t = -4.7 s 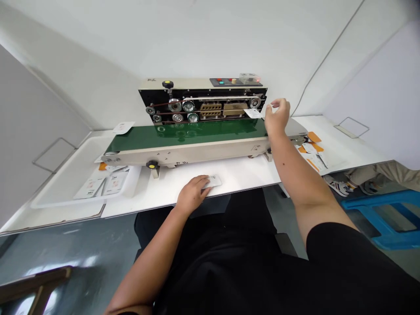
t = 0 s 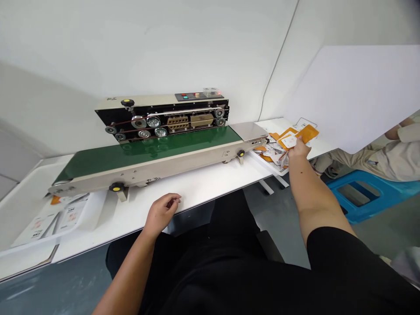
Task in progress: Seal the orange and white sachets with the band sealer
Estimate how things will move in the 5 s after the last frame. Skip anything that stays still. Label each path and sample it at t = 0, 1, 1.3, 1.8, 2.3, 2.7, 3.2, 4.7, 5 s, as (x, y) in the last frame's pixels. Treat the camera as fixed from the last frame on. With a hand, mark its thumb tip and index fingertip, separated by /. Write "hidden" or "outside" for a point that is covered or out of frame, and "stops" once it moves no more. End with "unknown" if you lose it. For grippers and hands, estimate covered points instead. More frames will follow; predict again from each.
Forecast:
bunch of orange and white sachets: (297, 137) (263, 148) (248, 152) (191, 192) stops
white sachet: hidden hidden hidden hidden (178, 204) (176, 203) (211, 156) (163, 153) (163, 153)
left hand: (177, 201)/(180, 200) (179, 200)/(182, 199) (179, 200)/(182, 198) (193, 207)/(187, 186) (185, 201)/(187, 189) (181, 198)/(183, 192) (182, 197)/(181, 186) (171, 195)/(174, 190) (165, 195)/(171, 192)

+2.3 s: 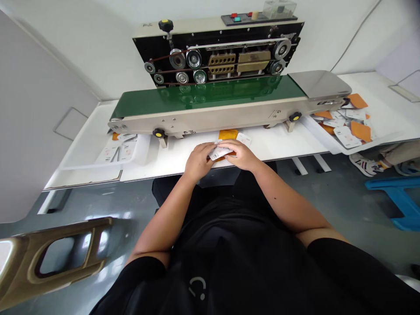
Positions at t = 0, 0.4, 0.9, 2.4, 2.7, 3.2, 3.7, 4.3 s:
white sachet: (220, 152) (218, 151) (273, 98) (216, 75) stops
white sachet: hidden hidden hidden (209, 142) (209, 146) (213, 150) (213, 152) hidden
left hand: (216, 157)/(218, 146) (212, 152)/(214, 148) (213, 152)/(213, 142) (203, 148)/(206, 143) (198, 146)/(203, 145) (203, 151)/(207, 149) (204, 157)/(209, 155) (214, 160)/(212, 140)
right hand: (227, 155)/(216, 146) (230, 149)/(221, 149) (268, 115)/(266, 114) (220, 164)/(214, 157) (220, 164)/(214, 157) (221, 159)/(220, 147) (217, 155)/(217, 144) unknown

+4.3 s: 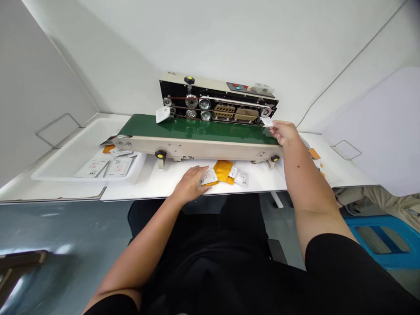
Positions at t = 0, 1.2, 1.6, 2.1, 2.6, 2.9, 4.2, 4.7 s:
white sachet: (209, 176) (274, 124) (257, 121) (257, 121) (257, 121) (257, 121) (257, 121) hidden
orange sachet: hidden (207, 181) (209, 181) (209, 180) (213, 186) (202, 175) (266, 122) (196, 114)
left hand: (209, 186)/(208, 167) (209, 189)/(211, 170) (209, 189)/(210, 172) (210, 192)/(210, 173) (206, 185)/(209, 184) (195, 173)/(195, 174) (203, 181)/(203, 181) (205, 182)/(204, 180)

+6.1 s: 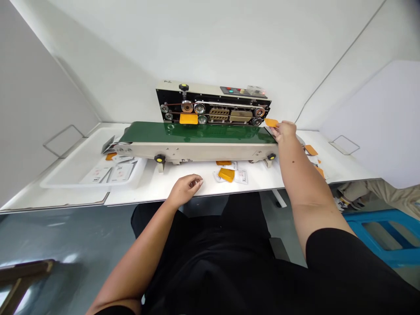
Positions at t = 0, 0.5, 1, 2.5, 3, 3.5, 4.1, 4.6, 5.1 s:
orange sachet: (271, 123) (251, 122) (251, 122) (251, 122) (251, 122) (251, 122) hidden hidden hidden
orange sachet: (226, 174) (226, 174) (224, 173) (190, 170) (198, 180) (250, 131) (256, 122) stops
white sachet: hidden hidden hidden hidden hidden (206, 172) (206, 172) (201, 179) (198, 179)
left hand: (202, 182)/(202, 182) (202, 183)/(203, 183) (208, 187)/(208, 178) (188, 172)/(185, 172) (193, 181)/(194, 187) (195, 178)/(196, 174) (196, 177)/(197, 176) (204, 187)/(202, 173) (199, 180)/(201, 177)
right hand: (275, 123)/(281, 120) (259, 135)/(256, 132) (219, 178)/(222, 162) (208, 179)/(204, 170) (207, 180)/(205, 173) (254, 137)/(257, 141) (269, 126)/(271, 121) (209, 185)/(205, 175) (211, 185)/(205, 174)

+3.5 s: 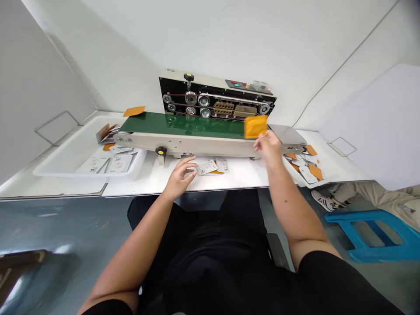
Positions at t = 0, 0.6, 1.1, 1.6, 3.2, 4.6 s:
orange sachet: (255, 127) (260, 118) (260, 118) (260, 118) (260, 118) hidden
white sachet: (207, 167) (207, 167) (202, 173) (200, 174) (261, 118) (168, 109)
left hand: (197, 172)/(198, 168) (198, 171)/(198, 170) (205, 182)/(203, 168) (201, 174)/(203, 172) (206, 182)/(207, 169) (198, 181)/(205, 172)
right hand: (258, 134)/(261, 137) (273, 123)/(276, 118) (210, 180)/(206, 170) (212, 179)/(206, 169) (269, 121)/(268, 118) (230, 165)/(231, 164)

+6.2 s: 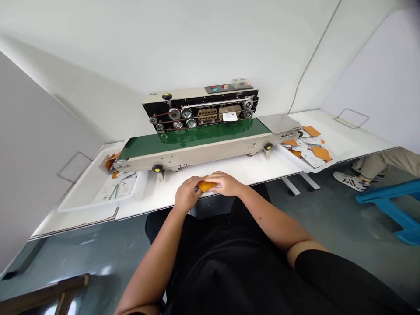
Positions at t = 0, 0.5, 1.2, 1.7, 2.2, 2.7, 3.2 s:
orange sachet: (207, 186) (223, 164) (229, 160) (219, 165) (230, 141) (242, 114) (242, 114)
white sachet: hidden (203, 183) (204, 183) (204, 183) (204, 182) (202, 181) (192, 176)
left hand: (199, 188)/(205, 180) (203, 186)/(203, 179) (204, 186)/(204, 180) (205, 187)/(204, 181) (204, 187)/(204, 181) (201, 184)/(203, 181) (185, 177)/(187, 175)
right hand: (208, 189)/(201, 181) (227, 163)/(228, 162) (228, 164)/(234, 160) (223, 167)/(224, 166) unknown

